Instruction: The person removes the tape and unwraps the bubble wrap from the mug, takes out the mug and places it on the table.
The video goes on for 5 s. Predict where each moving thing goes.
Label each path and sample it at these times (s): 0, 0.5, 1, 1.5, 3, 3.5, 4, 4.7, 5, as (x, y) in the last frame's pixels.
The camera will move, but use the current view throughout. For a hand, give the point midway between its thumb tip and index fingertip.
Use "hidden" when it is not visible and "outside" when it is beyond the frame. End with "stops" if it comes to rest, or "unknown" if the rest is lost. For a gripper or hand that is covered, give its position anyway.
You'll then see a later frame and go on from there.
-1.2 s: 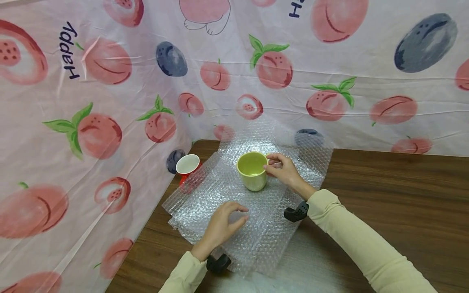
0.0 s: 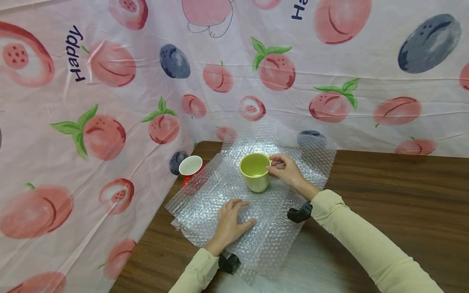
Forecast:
right hand: (260, 163) (260, 162) (262, 159) (261, 158) (265, 156) (266, 160) (268, 164) (267, 170) (269, 172)

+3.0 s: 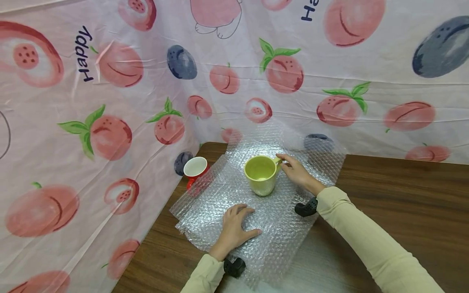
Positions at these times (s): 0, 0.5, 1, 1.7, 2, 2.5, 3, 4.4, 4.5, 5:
yellow-green mug: (261, 175) (262, 175) (263, 175) (262, 176) (265, 176) (278, 172) (310, 174) (356, 181) stops
right hand: (270, 159) (271, 163) (273, 167) (272, 174) (274, 176) (288, 176) (322, 179) (370, 191) stops

